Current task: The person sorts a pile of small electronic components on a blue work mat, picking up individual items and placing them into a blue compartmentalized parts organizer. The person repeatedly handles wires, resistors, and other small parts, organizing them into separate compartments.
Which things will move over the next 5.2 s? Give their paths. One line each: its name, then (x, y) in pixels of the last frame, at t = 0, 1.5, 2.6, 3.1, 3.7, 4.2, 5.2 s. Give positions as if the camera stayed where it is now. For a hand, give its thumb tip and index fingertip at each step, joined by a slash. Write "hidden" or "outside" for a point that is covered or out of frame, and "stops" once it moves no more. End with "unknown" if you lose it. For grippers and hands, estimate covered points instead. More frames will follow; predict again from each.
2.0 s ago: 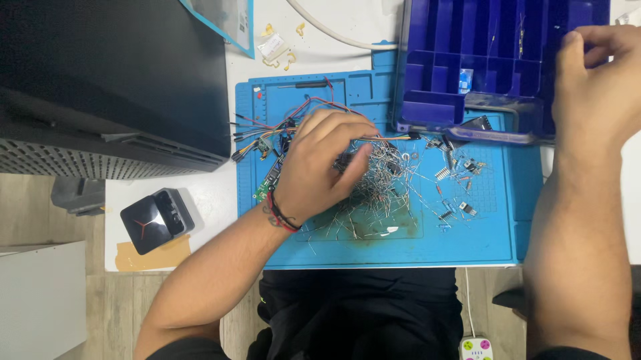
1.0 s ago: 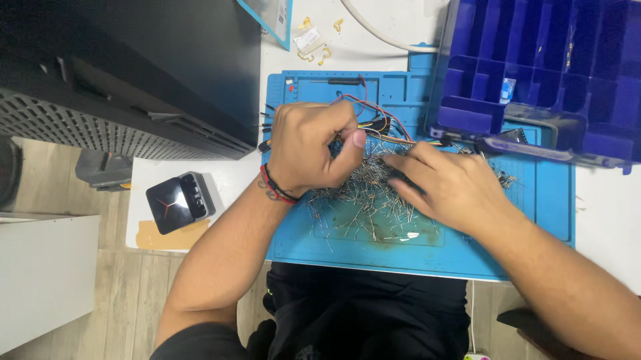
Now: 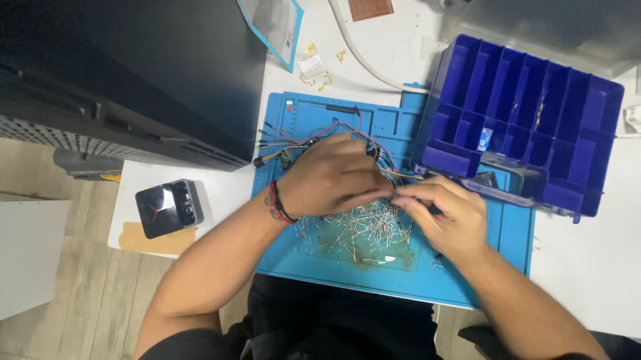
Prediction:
thin wire-lead resistor: (394, 194) (401, 201) (403, 199) (403, 202) (405, 203) (403, 200) (402, 208)
left hand: (389, 192)/(388, 188) (397, 205)/(409, 204) (399, 202)/(406, 199) (396, 204)/(407, 203) (400, 207)/(409, 204) (400, 206)/(404, 203) (397, 208)/(398, 210)
right hand: (398, 195)/(395, 189) (404, 196)/(407, 194) (402, 197)/(407, 194) (402, 198)/(409, 199) (404, 197)/(410, 199) (403, 196)/(408, 198) (408, 204)/(409, 205)

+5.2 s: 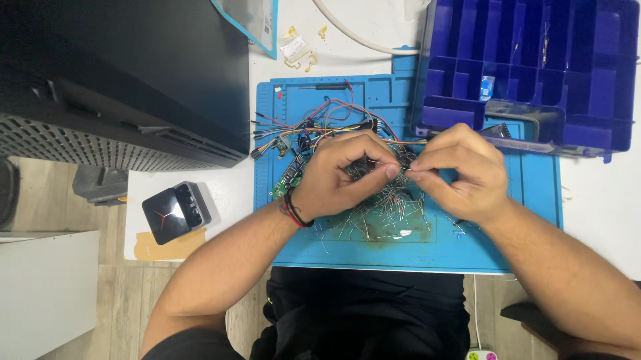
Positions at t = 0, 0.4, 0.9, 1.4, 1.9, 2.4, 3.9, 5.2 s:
thin wire-lead resistor: (404, 168) (406, 167) (407, 164) (411, 158) (546, 35) hidden hidden hidden
left hand: (398, 167)/(399, 169) (402, 169)/(403, 170) (396, 164)/(397, 165) (393, 160)/(400, 141) (387, 146)/(388, 144) (377, 137)/(382, 130) (334, 111)/(334, 93) (332, 108)/(330, 93)
right hand: (410, 166)/(411, 166) (404, 166)/(413, 166) (409, 162)/(416, 165) (418, 158)/(422, 160) (556, 43)/(558, 40) (528, 61)/(540, 31) (360, 195)/(361, 196) (339, 201)/(319, 191)

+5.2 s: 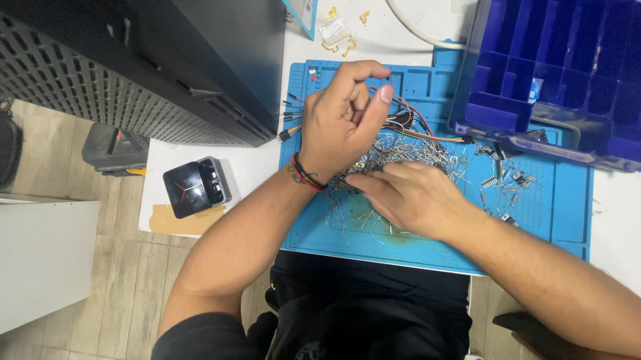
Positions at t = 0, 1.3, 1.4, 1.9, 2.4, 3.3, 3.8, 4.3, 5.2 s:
small dark and gold component: hidden hidden hidden (410, 138) (425, 124) (448, 125) (516, 101) hidden hidden
left hand: (385, 91)/(385, 75) (387, 90)/(386, 80) (388, 91)/(387, 82) (408, 114)/(409, 97) (419, 147)/(439, 115) (419, 126)/(433, 120) (423, 122)/(431, 121) (432, 138)/(435, 111) (439, 146)/(440, 143)
right hand: (367, 191)/(350, 178) (378, 179)/(370, 183) (384, 181)/(380, 185) (409, 148)/(417, 131) (435, 133)/(452, 120) (455, 125)/(477, 103) (521, 104)/(521, 91) (459, 136)/(470, 105) (448, 140)/(448, 140)

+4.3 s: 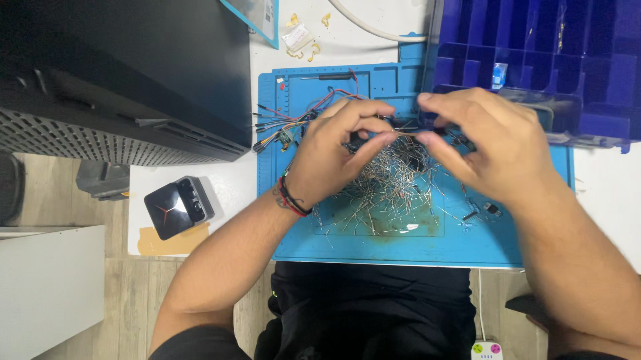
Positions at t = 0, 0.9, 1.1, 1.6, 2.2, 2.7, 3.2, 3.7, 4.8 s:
small tan resistor: (401, 130) (401, 140) (403, 136) (405, 138) (402, 139) (410, 134) (584, 1) hidden hidden
left hand: (393, 138)/(390, 111) (399, 146)/(398, 143) (395, 141)/(396, 136) (393, 143)/(398, 138) (396, 144)/(400, 138) (393, 141)/(402, 127) (392, 133)/(398, 128) (401, 145)/(399, 129) (406, 162)/(410, 145)
right hand: (419, 133)/(423, 102) (408, 139)/(408, 138) (413, 136)/(416, 133) (415, 137)/(419, 137) (403, 132)/(407, 136) (415, 131)/(420, 132) (597, 10)/(598, 10) (505, 72)/(508, 56) (412, 140)/(414, 144)

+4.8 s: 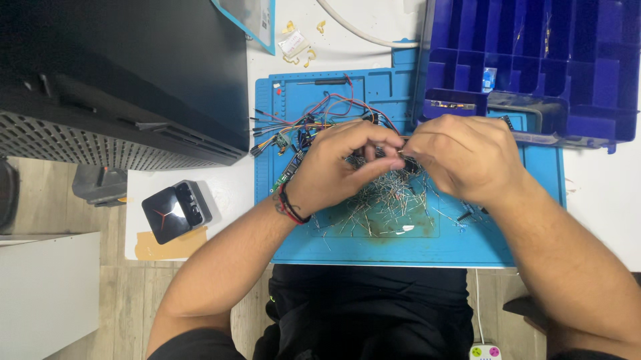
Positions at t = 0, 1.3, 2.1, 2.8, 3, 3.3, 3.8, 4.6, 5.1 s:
left hand: (401, 163)/(405, 146) (392, 147)/(399, 144) (390, 146)/(402, 141) (397, 154)/(404, 154) (396, 155)/(400, 155) (396, 152)/(407, 149) (394, 154)/(404, 150) (398, 157)/(396, 141) (393, 149)/(393, 148)
right hand: (407, 142)/(409, 145) (396, 144)/(403, 144) (401, 141)/(401, 142) (401, 153)/(409, 152) (401, 157)/(406, 155) (401, 150)/(405, 147) (405, 142)/(409, 144) (405, 138)/(409, 141) (402, 147)/(407, 151)

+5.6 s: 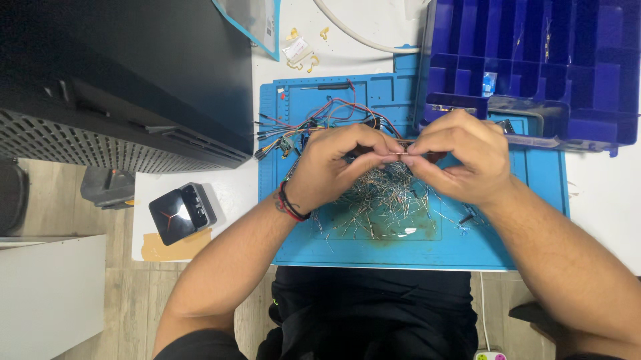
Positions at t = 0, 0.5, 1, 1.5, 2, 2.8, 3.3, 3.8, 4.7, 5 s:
resistor with bent leads: (401, 154) (403, 153) (532, 24) hidden hidden hidden hidden hidden hidden hidden
small silver-lead component: hidden hidden hidden hidden hidden hidden hidden (411, 174) (436, 118) (536, 50)
left hand: (394, 155)/(389, 154) (393, 157)/(404, 154) (381, 134)/(385, 124) (384, 140)/(382, 134) (396, 183)/(407, 161) (391, 180)/(404, 159) (395, 179)/(412, 144) (404, 178)/(407, 158) (394, 151)/(397, 139) (389, 159)/(392, 146)
right hand: (402, 151)/(410, 150) (408, 146)/(409, 148) (551, 37)/(553, 26) (525, 41)/(541, 20) (426, 155)/(452, 169) (422, 180)/(423, 163) (416, 177)/(420, 162) (420, 181)/(425, 171) (446, 129)/(446, 112) (548, 61)/(556, 49)

